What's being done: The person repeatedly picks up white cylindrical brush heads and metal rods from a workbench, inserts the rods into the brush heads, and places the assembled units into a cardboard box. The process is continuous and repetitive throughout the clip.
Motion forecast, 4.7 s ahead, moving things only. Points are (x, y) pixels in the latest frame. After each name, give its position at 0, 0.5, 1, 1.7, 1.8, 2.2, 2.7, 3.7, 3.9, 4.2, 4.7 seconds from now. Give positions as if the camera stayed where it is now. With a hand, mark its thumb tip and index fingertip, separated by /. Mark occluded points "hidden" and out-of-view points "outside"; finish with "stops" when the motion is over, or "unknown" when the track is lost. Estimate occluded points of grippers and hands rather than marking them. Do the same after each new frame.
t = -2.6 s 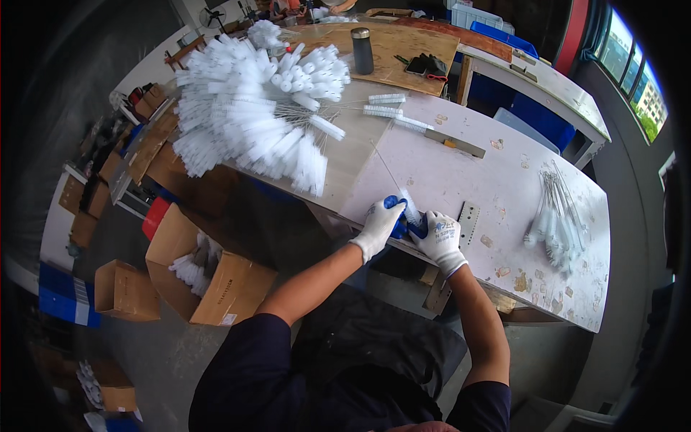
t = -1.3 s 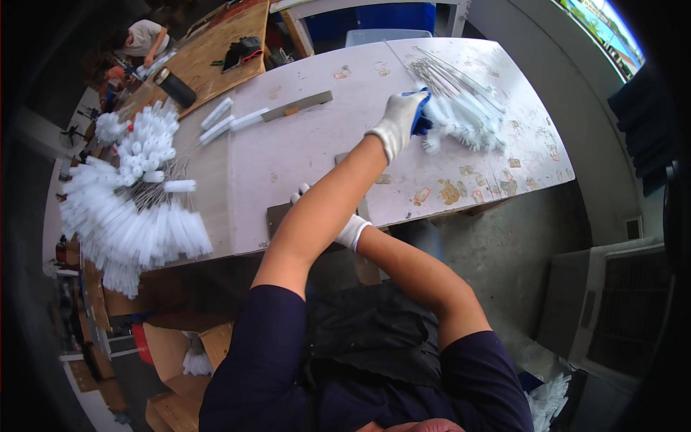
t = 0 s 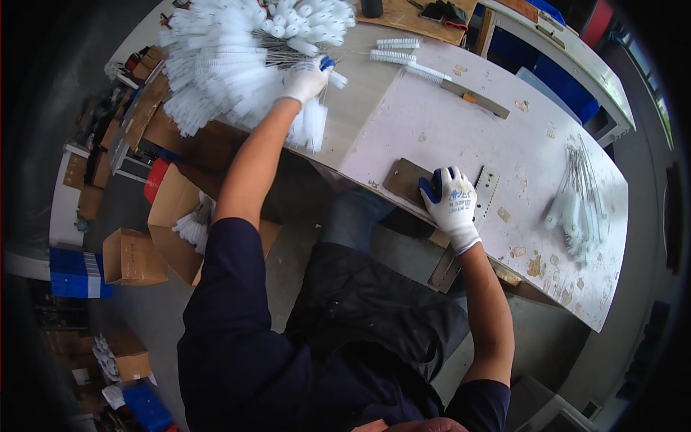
white bristle brush with wire handle: (335, 78) (333, 80) (341, 119) (345, 130) (345, 130) (345, 130) (371, 130) (322, 84) (376, 112) (435, 142) (444, 145)
left hand: (331, 66)/(326, 60) (331, 66)/(330, 69) (342, 106)/(346, 103) (269, 65)/(262, 65) (248, 57)/(243, 55) (197, 77)/(205, 61) (356, 133)/(364, 117) (327, 101)/(327, 85) (375, 122)/(384, 110) (430, 142)/(441, 142) (444, 151)/(454, 143)
right hand: (426, 183)/(439, 183) (424, 181)/(438, 183) (425, 180)/(439, 181) (426, 182)/(440, 180) (425, 182)/(439, 180) (425, 181)/(439, 181) (427, 181)/(442, 182) (426, 182)/(441, 181) (427, 184)/(440, 182) (433, 181)/(442, 171) (441, 170)/(446, 166)

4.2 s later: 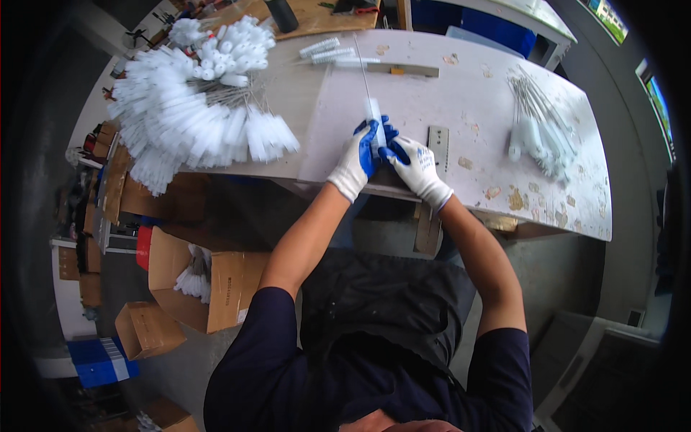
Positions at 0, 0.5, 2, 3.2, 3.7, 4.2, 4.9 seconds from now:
white bristle brush with wire handle: (376, 121) (385, 121) (390, 119) (390, 192) (391, 204) (377, 184) (367, 177)
left hand: (371, 123)/(383, 119) (387, 126)/(394, 116) (393, 122)/(401, 121) (394, 188)/(398, 186) (392, 190)/(391, 203) (364, 191)/(364, 205) (280, 156)/(282, 143)
right hand: (386, 157)/(392, 145) (391, 144)/(396, 140) (401, 180)/(387, 149) (396, 164)/(407, 165) (393, 169)/(407, 172) (403, 179)/(406, 169) (399, 179)/(405, 165)

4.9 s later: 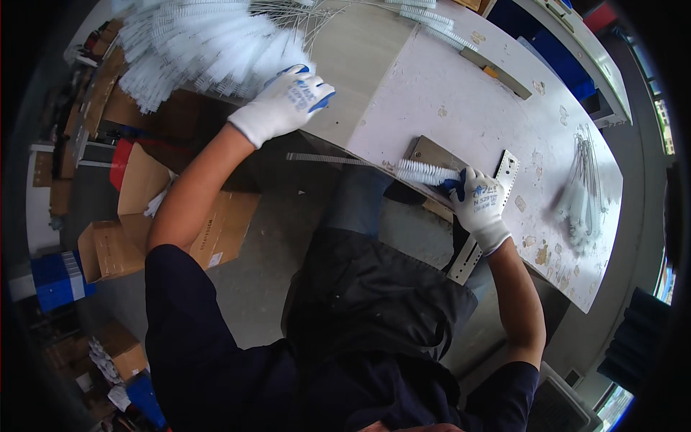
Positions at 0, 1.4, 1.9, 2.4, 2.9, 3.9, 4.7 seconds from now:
white bristle brush with wire handle: (421, 173) (436, 146) (467, 149) (451, 139) (456, 138) (483, 142) hidden
white bristle brush with wire handle: hidden hidden hidden hidden (328, 91) (409, 111) (442, 128)
left hand: (326, 110)/(333, 94) (428, 95)/(429, 90) (487, 120)/(494, 129) (356, 51)/(340, 38) (349, 62)/(337, 53) (413, 83)/(419, 82) (445, 96)/(448, 94)
right hand: (454, 190)/(464, 178) (445, 180)/(460, 175) (444, 178)/(462, 176) (444, 168)/(461, 168) (446, 164)/(462, 163) (476, 165)/(481, 168) (537, 195)/(541, 197)

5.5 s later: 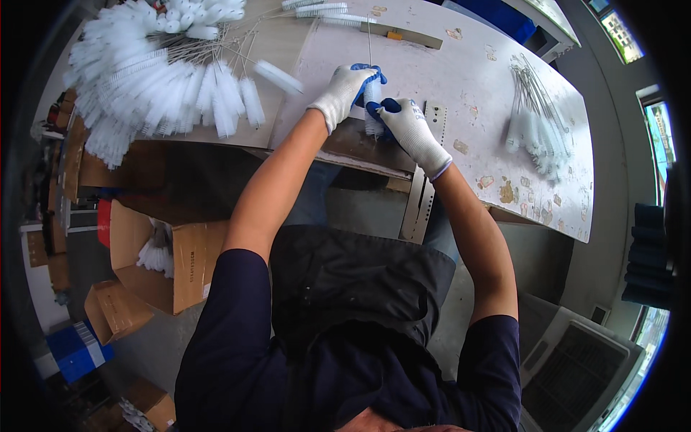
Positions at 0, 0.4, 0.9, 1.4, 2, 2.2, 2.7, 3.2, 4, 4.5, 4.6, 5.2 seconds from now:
white bristle brush with wire handle: (373, 106) (379, 103) (379, 101) (414, 107) (371, 136) (405, 185) (391, 195) (369, 162) (345, 135) (342, 120) (348, 119) (378, 120)
left hand: (376, 69)/(383, 77) (387, 71)/(391, 76) (390, 74)/(381, 77) (418, 92)/(411, 94) (353, 113)/(345, 105) (401, 179)/(405, 177) (388, 182)/(397, 192) (340, 179)/(347, 187) (306, 136)/(312, 125) (312, 100)/(317, 94) (317, 93)/(321, 85) (394, 83)/(404, 83)
right hand: (375, 104)/(382, 115) (380, 112)/(389, 116) (391, 144)/(375, 115) (384, 143)/(382, 129) (389, 145)/(397, 142) (393, 140)/(399, 140) (387, 142)/(405, 150) (389, 170)/(398, 144) (374, 147)/(389, 136) (370, 141)/(385, 134) (373, 141)/(388, 134) (375, 158)/(386, 144)

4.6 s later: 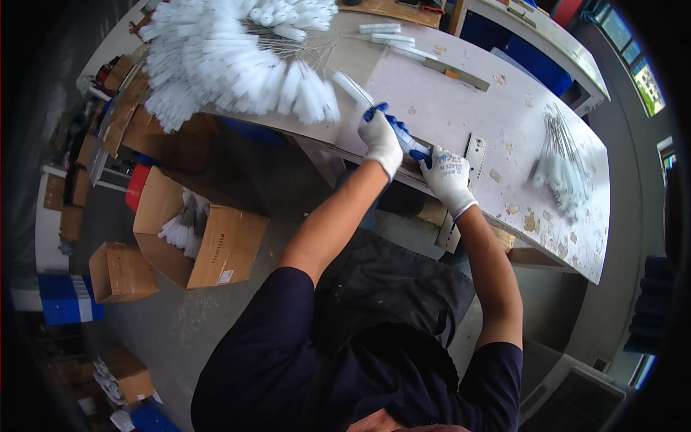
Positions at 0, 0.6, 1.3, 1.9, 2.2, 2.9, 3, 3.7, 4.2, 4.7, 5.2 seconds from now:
white bristle brush with wire handle: (404, 138) (428, 144) (416, 129) (483, 142) (569, 163) hidden hidden hidden hidden hidden hidden
white bristle brush with wire handle: (352, 90) (352, 90) (352, 90) (346, 94) (312, 95) (339, 123) (358, 130) (422, 112) (425, 126) (437, 125) (432, 135)
left hand: (382, 110)/(386, 105) (445, 115)/(453, 117) (330, 81)/(315, 79) (331, 72)/(331, 67) (308, 71)/(317, 69) (342, 79)/(353, 80) (358, 85)/(371, 84) (427, 84)/(433, 80) (430, 105)/(439, 102) (440, 102)/(449, 103) (441, 110)/(447, 107)
right hand: (422, 161)/(434, 158) (421, 175)/(432, 165) (415, 157)/(430, 152) (477, 160)/(488, 165) (564, 178)/(574, 183) (490, 173)/(497, 169) (452, 168)/(459, 163) (423, 136)/(429, 141) (429, 145)/(431, 143) (439, 137)/(438, 137) (442, 155)/(446, 140)

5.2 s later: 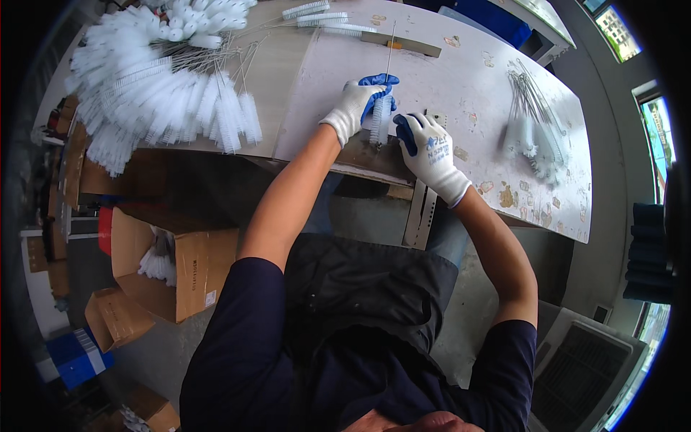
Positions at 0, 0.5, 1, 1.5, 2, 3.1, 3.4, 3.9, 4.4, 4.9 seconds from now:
white bristle brush with wire handle: (380, 119) (381, 112) (385, 108) (385, 109) hidden hidden (401, 137) (380, 176) (408, 193) (380, 171)
left hand: (386, 88)/(394, 83) (387, 89)/(388, 89) (392, 93)/(395, 91) (390, 96)/(389, 93) (466, 125)/(476, 94) (502, 113)/(512, 92) (421, 82)/(421, 52) (374, 182)/(374, 172) (394, 177)/(403, 189) (352, 178)/(348, 194)
right hand: (395, 140)/(397, 122) (383, 152)/(376, 137) (381, 155)/(379, 141) (377, 154)/(377, 143) (365, 149)/(356, 143) (351, 152)/(343, 145) (365, 156)/(363, 154) (382, 158)/(384, 151) (387, 148)/(396, 151) (379, 176)/(393, 158)

